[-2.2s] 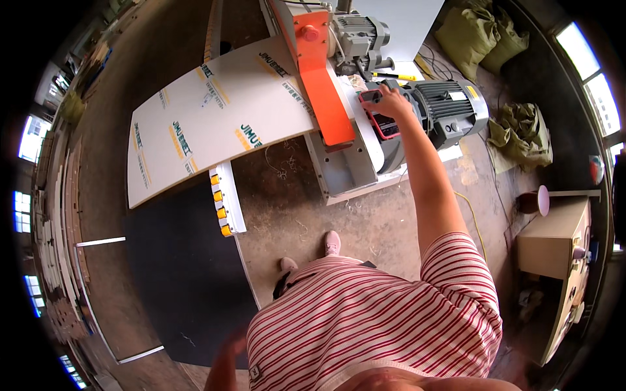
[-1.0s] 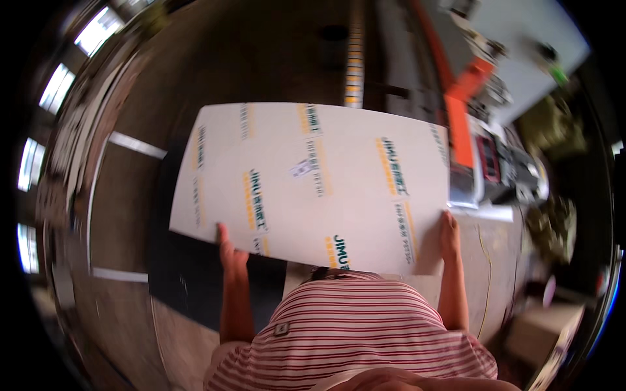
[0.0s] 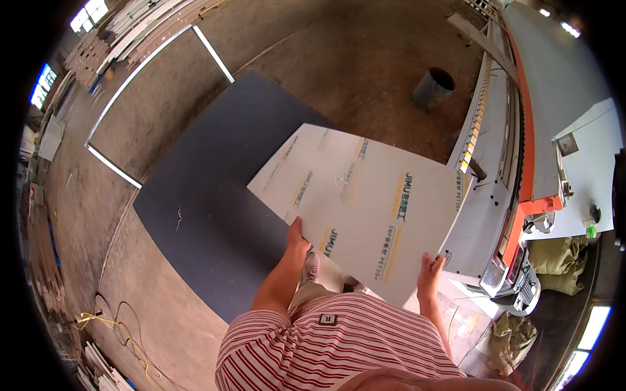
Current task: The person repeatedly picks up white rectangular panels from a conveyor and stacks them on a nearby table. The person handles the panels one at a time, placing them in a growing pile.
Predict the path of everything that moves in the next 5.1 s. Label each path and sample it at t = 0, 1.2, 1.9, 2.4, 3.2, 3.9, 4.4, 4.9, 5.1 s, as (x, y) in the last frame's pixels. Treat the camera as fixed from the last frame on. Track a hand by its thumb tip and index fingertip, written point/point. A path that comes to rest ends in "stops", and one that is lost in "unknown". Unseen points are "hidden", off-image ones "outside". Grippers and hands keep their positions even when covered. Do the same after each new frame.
white printed panel: (358, 203) (362, 138) stops
white printed panel: hidden (505, 61) (505, 61) (505, 61) (505, 61) (505, 61) (505, 61) (433, 128) (423, 144)
left hand: (301, 218)/(307, 216) (286, 240)/(283, 243) (291, 211)/(288, 211) (292, 214)/(289, 213) (305, 189)/(304, 191) (327, 117)/(330, 124) (354, 94)/(348, 103) (313, 94)/(316, 97) (292, 108)/(299, 110)
right hand: (427, 257)/(430, 259) (381, 267)/(384, 265) (371, 278)/(375, 276) (379, 264)/(378, 265) (378, 271)/(376, 277) (373, 271)/(372, 274) (394, 273)/(391, 274) (472, 249)/(460, 250) (464, 248)/(450, 257)

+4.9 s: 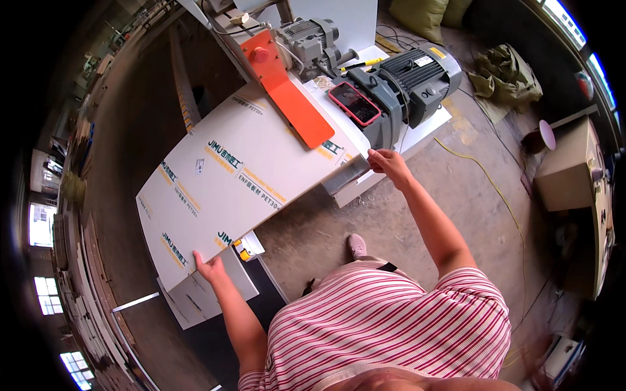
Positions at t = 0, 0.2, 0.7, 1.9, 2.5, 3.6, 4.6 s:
white printed panel: (231, 176) (239, 197) (268, 227) (277, 366) outside (252, 375) (252, 375)
left hand: (194, 250)/(198, 245) (201, 271)/(205, 263) (256, 306)/(255, 295) (320, 336)/(316, 328) (337, 369)/(338, 365) (307, 300)/(306, 298) (307, 302)/(305, 300)
right hand: (373, 151)/(371, 163) (367, 162)/(373, 177) (405, 160)/(402, 163) (315, 234)/(321, 237) (322, 319)/(325, 317) (387, 223)/(387, 222) (376, 236)/(380, 236)

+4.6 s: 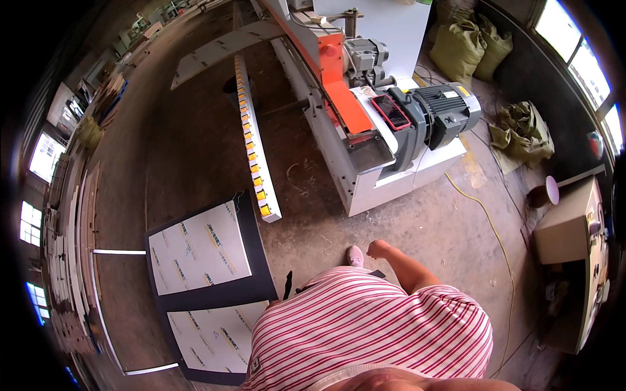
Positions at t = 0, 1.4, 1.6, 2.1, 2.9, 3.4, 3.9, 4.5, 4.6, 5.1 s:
white printed panel: (223, 47) (223, 47) (223, 47) (223, 47) (223, 47) (260, 170) (275, 197) (282, 236) (273, 240) (228, 253)
left hand: (284, 302)/(282, 301) (281, 322)/(278, 320) (284, 315)/(281, 314) (262, 300)/(266, 299) (209, 223)/(220, 221) (209, 229)/(218, 223) (229, 258)/(236, 250) (261, 290)/(263, 283) (265, 287)/(268, 281) (249, 282)/(251, 281)
right hand: (368, 254)/(373, 256) (380, 277)/(384, 275) (378, 264)/(380, 264) (360, 259)/(364, 259) (385, 204)/(384, 215) (389, 149)/(400, 137) (434, 180)/(428, 187) (377, 197)/(382, 197) (368, 208)/(374, 209) (299, 238)/(304, 239)

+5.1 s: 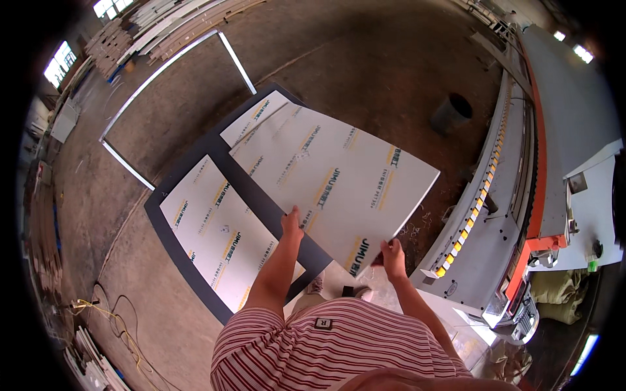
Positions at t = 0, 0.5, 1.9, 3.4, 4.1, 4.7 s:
white printed panel: (323, 176) (319, 150) stops
left hand: (297, 207)/(297, 206) (300, 258)/(295, 256) (311, 229)/(309, 228) (305, 238)/(307, 237) (319, 218)/(316, 220) (341, 180)/(340, 185)
right hand: (384, 243)/(384, 247) (372, 271)/(369, 271) (388, 276)/(387, 280) (380, 290)/(378, 290) (374, 287)/(375, 290) (378, 296)/(375, 296)

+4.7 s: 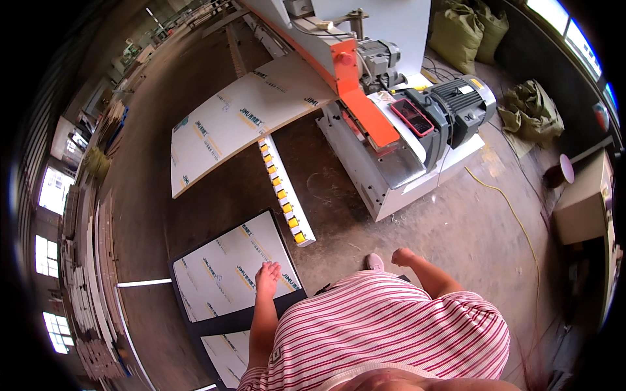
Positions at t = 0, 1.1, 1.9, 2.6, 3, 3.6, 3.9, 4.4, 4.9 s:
white printed panel: (243, 115) (278, 163) (307, 219) (315, 257) (285, 271) (246, 272) stops
left hand: (264, 263)/(272, 262) (232, 228)/(240, 224) (245, 298)/(254, 288) (309, 293)/(310, 286) (308, 294)/(308, 289) (344, 318)/(343, 322) (325, 301)/(326, 302) (305, 299)/(305, 304) (331, 280)/(331, 285)
right hand: (394, 262)/(394, 263) (423, 159)/(426, 159) (424, 187)/(424, 196) (419, 200)/(425, 201) (372, 236)/(377, 236) (376, 254)/(380, 254) (387, 238)/(390, 239) (405, 249)/(402, 244) (421, 246)/(420, 242)

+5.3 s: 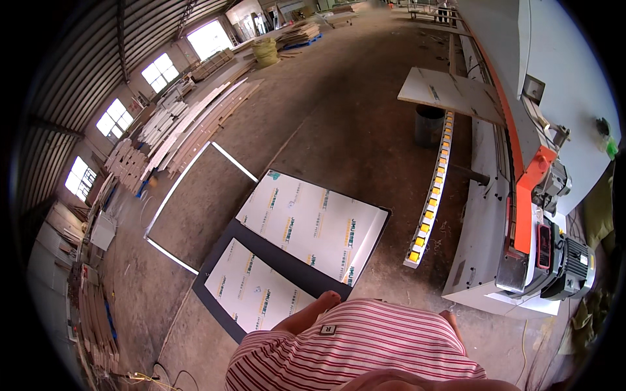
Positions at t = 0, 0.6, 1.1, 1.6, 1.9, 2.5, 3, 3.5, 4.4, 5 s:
white printed panel: (453, 93) (453, 93) (453, 93) (453, 93) (453, 93) (427, 174) (357, 213) (342, 225) (303, 227) (294, 221)
left hand: (339, 298)/(338, 302) (313, 272)/(310, 275) (310, 254)/(312, 255) (328, 212)/(333, 216) (340, 185)/(346, 189) (342, 192)/(350, 192) (298, 234)/(307, 232) (299, 261)/(305, 258) (300, 265)/(309, 260) (319, 288)/(309, 282)
right hand: (436, 316)/(436, 318) (403, 313)/(408, 313) (404, 314)/(406, 317) (408, 319)/(410, 321) (418, 317)/(419, 319) (502, 267)/(503, 267) (458, 277)/(451, 282) (416, 263)/(421, 260) (338, 258)/(339, 264) (369, 285)/(370, 289)

